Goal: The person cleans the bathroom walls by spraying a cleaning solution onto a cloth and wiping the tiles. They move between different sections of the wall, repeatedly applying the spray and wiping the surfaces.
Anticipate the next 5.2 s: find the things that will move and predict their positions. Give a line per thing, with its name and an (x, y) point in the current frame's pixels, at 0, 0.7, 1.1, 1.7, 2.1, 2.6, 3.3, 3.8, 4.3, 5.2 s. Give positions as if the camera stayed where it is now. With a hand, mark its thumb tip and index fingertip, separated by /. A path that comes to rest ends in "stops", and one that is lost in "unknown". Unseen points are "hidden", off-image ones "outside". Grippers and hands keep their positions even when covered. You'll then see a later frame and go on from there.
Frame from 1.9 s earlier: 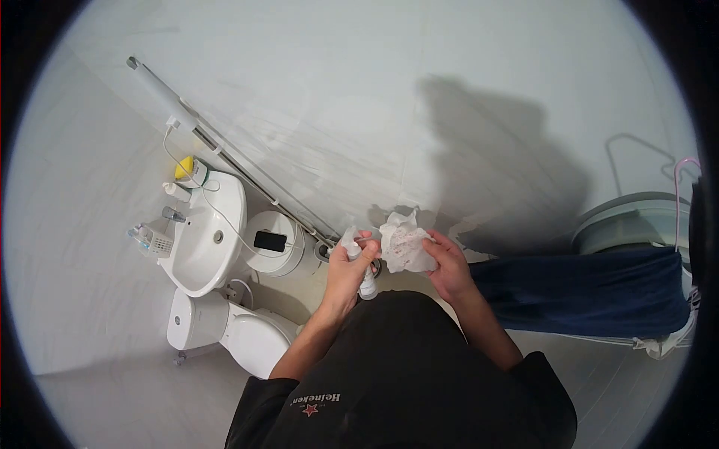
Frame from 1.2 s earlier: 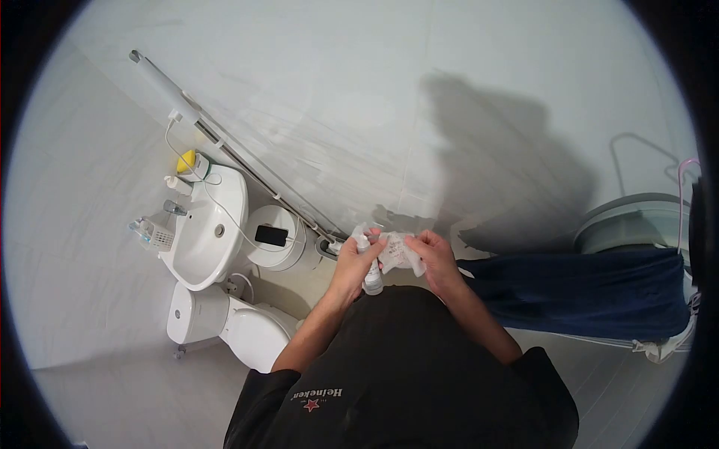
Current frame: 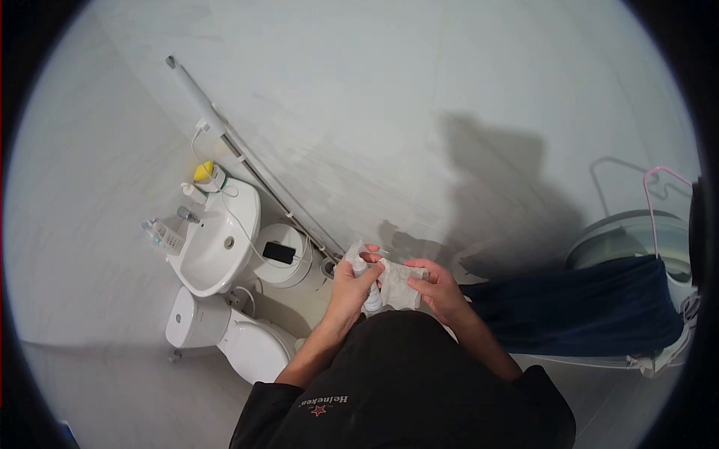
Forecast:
small white spray bottle: (366, 281) (328, 371) (287, 440) outside outside outside outside outside outside hidden
white cleaning wipe: (401, 284) (355, 358) (304, 430) outside outside outside outside outside outside outside
left hand: (380, 264)/(375, 248) (342, 358)/(327, 350) (293, 433)/(280, 426) outside outside outside outside outside outside unknown
right hand: (413, 277)/(405, 268) (356, 350)/(347, 342) (298, 423)/(295, 418) outside outside outside outside outside outside outside

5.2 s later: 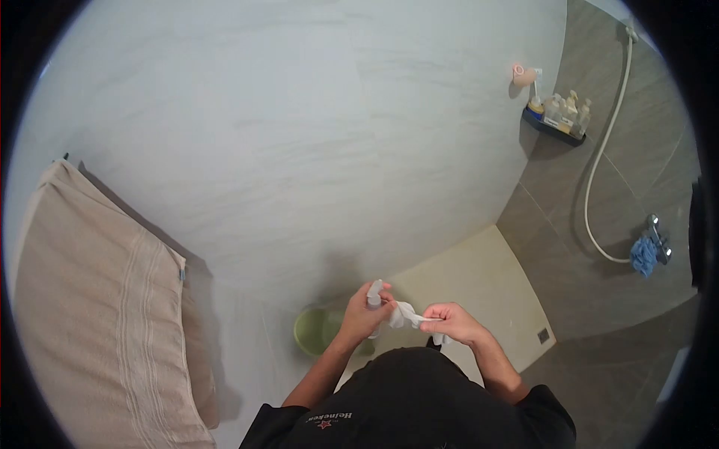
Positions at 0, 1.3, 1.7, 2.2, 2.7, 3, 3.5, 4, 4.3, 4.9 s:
small white spray bottle: (374, 303) (212, 123) (242, 168) (307, 260) (296, 306) (283, 299) (298, 295) (295, 296) (289, 307) (296, 295)
white cleaning wipe: (411, 318) (432, 266) (446, 241) (360, 97) (203, 95) (169, 5) (192, 71) (232, 173) (196, 126) (223, 180)
left hand: (393, 301)/(387, 286) (216, 79)/(216, 96) (247, 137)/(244, 153) (320, 247)/(315, 251) (305, 295)/(304, 296) (289, 285)/(289, 287) (308, 284)/(307, 284) (304, 284)/(303, 284) (296, 293)/(295, 293) (305, 285)/(304, 283)
right hand: (424, 317)/(426, 320) (445, 248)/(436, 250) (459, 230)/(446, 223) (364, 125)/(349, 104) (224, 110)/(200, 95) (188, 38)/(169, 18) (217, 82)/(192, 74) (247, 187)/(221, 177) (219, 132)/(192, 127) (240, 195)/(214, 193)

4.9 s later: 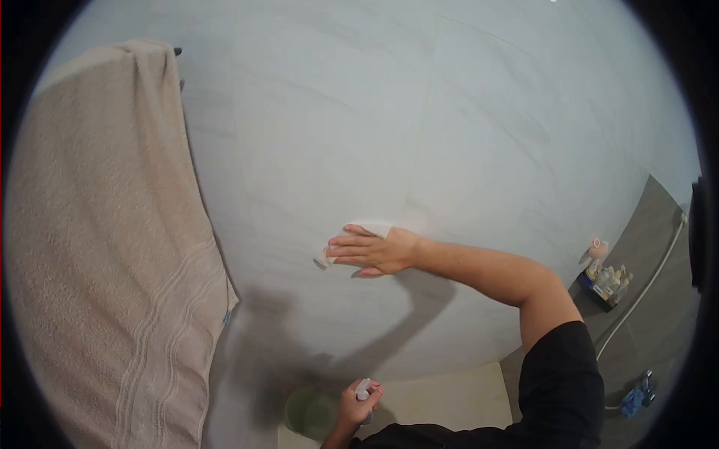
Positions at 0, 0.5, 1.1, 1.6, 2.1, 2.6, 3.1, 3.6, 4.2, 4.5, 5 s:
small white spray bottle: (364, 396) (350, 397) (357, 398) (365, 395) (368, 395) (370, 390) (386, 401) (385, 399) (399, 381) stops
white cleaning wipe: (351, 246) (408, 167) (485, 61) (428, 265) (502, 152) (495, 128) (460, 262) (453, 336) (435, 364) (433, 365) (425, 366)
left hand: (380, 390)/(377, 386) (364, 387)/(361, 385) (374, 390)/(371, 388) (382, 388)/(379, 386) (385, 387)/(382, 385) (387, 384)/(385, 382) (403, 396)/(400, 393) (403, 391)/(399, 387) (420, 376)/(414, 364) (421, 371)/(415, 356) (414, 375)/(409, 361)
right hand: (361, 273)/(332, 254) (407, 76)/(408, 35) (477, 93)/(479, 59) (425, 281)/(418, 262) (507, 173)/(498, 152) (482, 163)/(487, 127) (467, 276)/(459, 266) (472, 326)/(449, 313) (456, 357)/(434, 343) (450, 361)/(432, 346) (432, 367)/(431, 346)

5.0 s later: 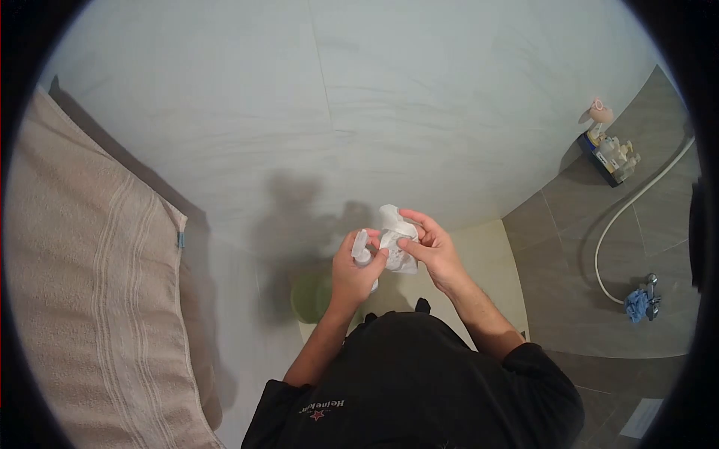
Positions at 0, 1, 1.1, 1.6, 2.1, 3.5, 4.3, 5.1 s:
small white spray bottle: (363, 258) (358, 269) (358, 270) (362, 273) (358, 270) (348, 256) (343, 266) (350, 264)
white cleaning wipe: (397, 239) (395, 255) (396, 257) (397, 259) (401, 265) (392, 258) (391, 256) (387, 265)
left hand: (384, 251)/(376, 234) (375, 259)/(367, 242) (376, 261)/(368, 244) (377, 257)/(370, 246) (372, 255)/(366, 242) (370, 247)/(360, 230) (361, 251)/(351, 238) (364, 250)/(354, 232)
right hand: (403, 240)/(400, 212) (407, 237)/(399, 239) (409, 234)/(398, 239) (413, 234)/(399, 244) (413, 235)/(400, 249) (408, 248)/(395, 242) (406, 251)/(394, 244) (404, 261)/(389, 257)

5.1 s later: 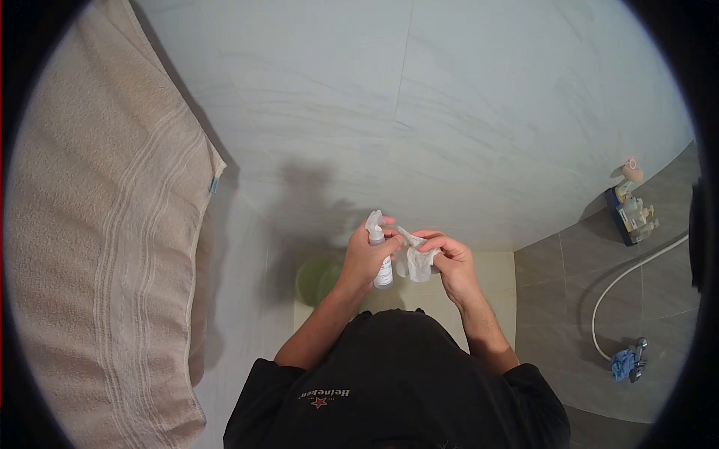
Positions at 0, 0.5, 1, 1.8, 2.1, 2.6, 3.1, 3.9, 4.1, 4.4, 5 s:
small white spray bottle: (380, 249) (380, 253) (223, 312) (378, 254) (382, 245) (382, 248) (383, 250) (385, 258) (379, 253) (394, 258) (395, 249)
white cleaning wipe: (416, 258) (417, 259) (429, 259) (418, 245) (421, 248) (422, 246) (422, 239) (434, 240) (438, 244) (430, 250) (430, 252)
left hand: (398, 238)/(391, 221) (399, 242)/(391, 225) (214, 294)/(224, 275) (399, 237)/(388, 218) (404, 231)/(393, 210) (403, 236)/(395, 214) (405, 238)/(397, 218) (409, 252)/(398, 224) (400, 238)/(389, 220) (413, 237)/(408, 224) (418, 241)/(407, 217)
right hand: (432, 259)/(421, 251) (433, 261)/(422, 253) (446, 255)/(438, 248) (436, 241)/(425, 224) (438, 244)/(428, 232) (446, 231)/(435, 230) (446, 231)/(434, 229) (460, 222)/(452, 219) (466, 224)/(456, 220) (458, 228)/(448, 227) (464, 235)/(442, 227)

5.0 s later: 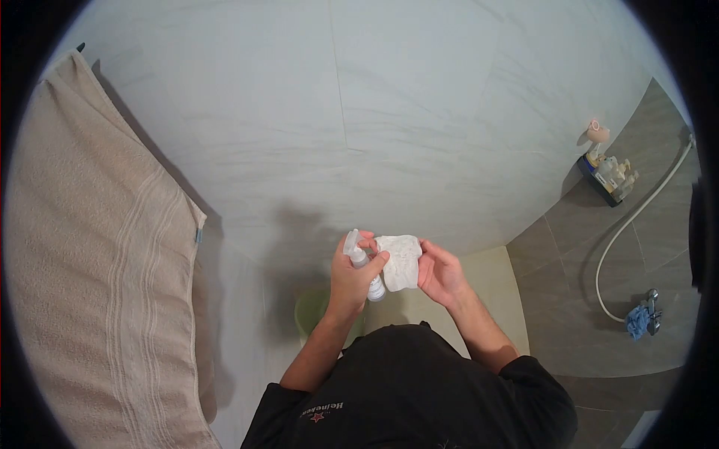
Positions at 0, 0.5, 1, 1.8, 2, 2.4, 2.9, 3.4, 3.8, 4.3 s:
small white spray bottle: (365, 266) (352, 267) (352, 284) (345, 280) (347, 283) (335, 287) (331, 296) (337, 292) (331, 298) (340, 296)
white cleaning wipe: (399, 262) (419, 234) (505, 108) hidden outside (398, 124) (393, 127) (382, 134) (434, 135) (438, 161)
left hand: (385, 254)/(371, 235) (369, 255)/(354, 241) (367, 271)/(354, 257) (359, 268)/(348, 256) (361, 271)/(349, 259) (348, 275)/(336, 265) (345, 282)/(333, 272) (350, 279)/(339, 268) (344, 286)/(334, 275) (354, 284)/(344, 272)
right hand: (429, 239)/(407, 237) (441, 223)/(426, 220) (486, 129)/(492, 110) unknown

